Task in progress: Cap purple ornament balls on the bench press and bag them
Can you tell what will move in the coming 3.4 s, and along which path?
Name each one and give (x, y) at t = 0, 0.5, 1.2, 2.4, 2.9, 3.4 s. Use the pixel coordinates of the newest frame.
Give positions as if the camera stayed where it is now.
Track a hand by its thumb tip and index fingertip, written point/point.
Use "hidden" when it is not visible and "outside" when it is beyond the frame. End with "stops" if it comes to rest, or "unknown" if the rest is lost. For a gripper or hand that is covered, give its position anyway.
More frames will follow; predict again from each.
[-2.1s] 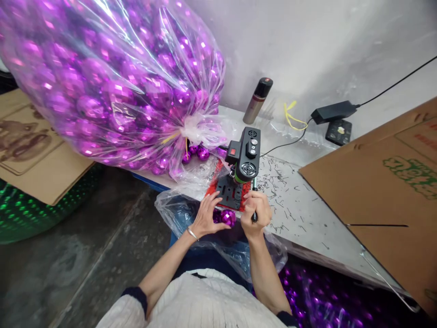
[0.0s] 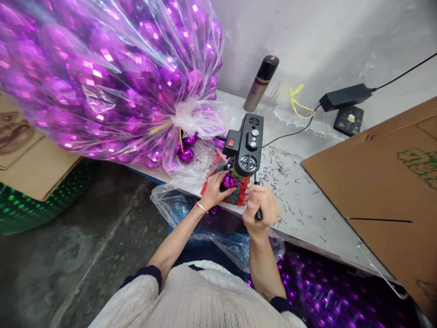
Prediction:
shiny purple ornament ball: (186, 155) (186, 155) (186, 155) (210, 168) (228, 183) (231, 180)
black press lever handle: (258, 211) (248, 213) (243, 211) (264, 207) (263, 209) (248, 212)
left hand: (236, 189)/(230, 172) (236, 189)/(230, 173) (235, 188)/(230, 172) (210, 165)/(208, 156) (234, 191)/(228, 173) (236, 190)/(228, 173)
right hand: (252, 195)/(244, 202) (245, 203)/(238, 204) (244, 202)/(236, 205) (257, 190)/(248, 199) (256, 191)/(249, 199) (246, 201)/(238, 203)

